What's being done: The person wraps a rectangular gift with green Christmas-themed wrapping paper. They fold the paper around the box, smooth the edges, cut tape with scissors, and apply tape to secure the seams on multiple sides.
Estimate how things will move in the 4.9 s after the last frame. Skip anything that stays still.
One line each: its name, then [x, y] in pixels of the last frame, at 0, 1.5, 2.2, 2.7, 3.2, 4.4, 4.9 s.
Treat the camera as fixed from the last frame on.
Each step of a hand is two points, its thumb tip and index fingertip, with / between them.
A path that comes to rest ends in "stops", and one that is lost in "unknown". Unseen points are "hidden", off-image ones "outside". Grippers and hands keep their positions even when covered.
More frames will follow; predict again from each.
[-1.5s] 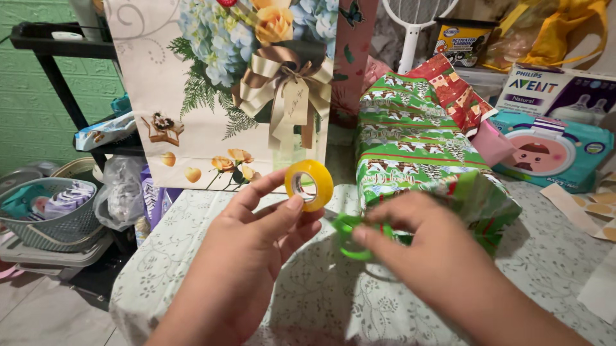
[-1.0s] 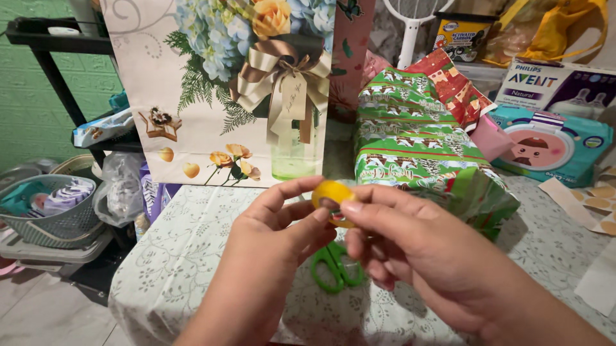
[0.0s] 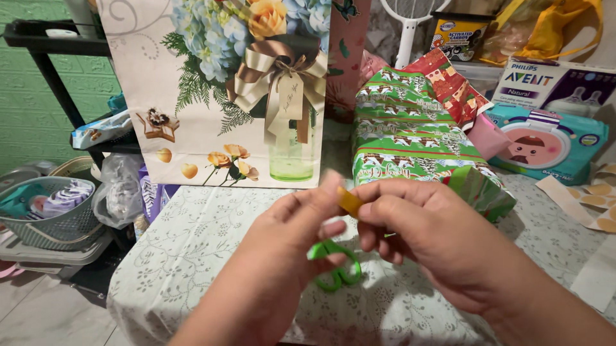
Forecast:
yellow tape roll: [347, 202] [336, 196] [341, 199] [346, 201] [345, 201] [324, 217] [316, 212]
left hand: [330, 186]/[345, 210] [319, 185]/[339, 182] [320, 180]/[338, 192] [324, 176]/[339, 186] [319, 170]/[336, 186] [305, 193]/[300, 196] [295, 188]/[295, 186]
right hand: [368, 209]/[350, 218] [357, 196]/[340, 212] [351, 202]/[332, 222] [364, 213]/[339, 219] [353, 202]/[328, 214] [325, 213]/[331, 240] [326, 230]/[309, 220]

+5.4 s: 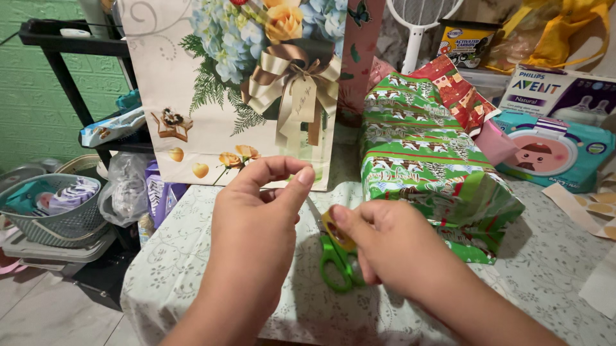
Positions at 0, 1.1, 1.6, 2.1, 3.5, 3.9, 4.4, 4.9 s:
yellow tape roll: [338, 229] [297, 209] [264, 226] [268, 235] [260, 244] stops
green-handled scissors: [333, 252] [330, 245] [352, 221] [340, 233] [358, 237] stops
gift box in green Christmas paper: [428, 164] [428, 164] [428, 164] [428, 164] [428, 164] [428, 164] [444, 162] [441, 161]
left hand: [310, 172]/[308, 173] [297, 199]/[264, 139] [277, 218]/[274, 156] [281, 232]/[292, 170] [375, 232]/[370, 177] [410, 255]/[415, 236] [442, 217]/[450, 216] [424, 212]/[436, 210]
right hand: [332, 210]/[349, 252] [333, 274]/[360, 260] [361, 254]/[396, 260] [346, 276]/[379, 263] [397, 194]/[387, 193] [457, 248]/[455, 243] [468, 275]/[464, 246] [472, 270]/[448, 212]

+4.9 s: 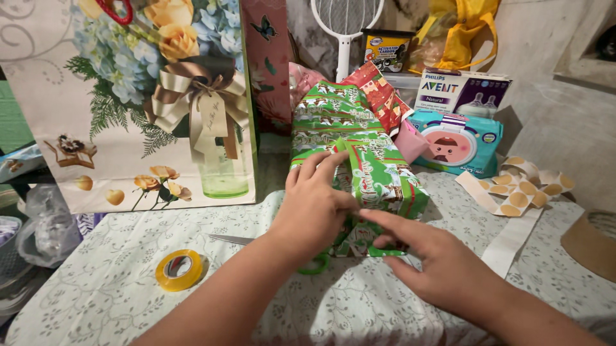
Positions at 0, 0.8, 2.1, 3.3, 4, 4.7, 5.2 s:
yellow tape roll: [180, 270] [180, 270] [180, 270] [180, 270] [180, 270] [191, 252] [229, 232]
green-handled scissors: [279, 250] [279, 250] [279, 250] [279, 250] [279, 250] [252, 235] [214, 206]
left hand: [345, 213]/[355, 210] [355, 218]/[343, 209] [354, 205]/[354, 192] [354, 203]/[353, 191] [327, 205]/[353, 187] [201, 272]/[190, 255] [223, 206]/[229, 206]
right hand: [389, 263]/[363, 210] [398, 209]/[416, 166] [406, 223]/[415, 214] [404, 215]/[427, 211] [356, 241]/[362, 229] [280, 254]/[292, 236] [236, 238]/[226, 241]

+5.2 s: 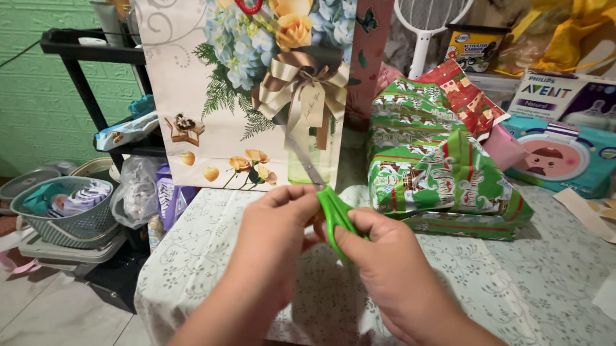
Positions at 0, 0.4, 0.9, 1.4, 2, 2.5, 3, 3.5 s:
yellow tape roll: [317, 221] [340, 225] [304, 217] [287, 215] [284, 249] stops
green-handled scissors: [325, 195] [357, 195] [400, 220] [371, 231] [366, 233] [384, 252] stops
left hand: [320, 196]/[322, 196] [343, 195]/[333, 178] [320, 202]/[317, 164] [303, 223]/[309, 192] [303, 233]/[315, 198] [360, 236]/[359, 191] [428, 253]/[412, 183] [428, 250]/[417, 184]
right hand: [333, 228]/[319, 229] [355, 213]/[346, 238] [422, 271]/[448, 258] [392, 262]/[429, 251] [387, 263]/[384, 262] [397, 245]/[398, 231] [426, 209]/[411, 209] [442, 209]/[420, 221]

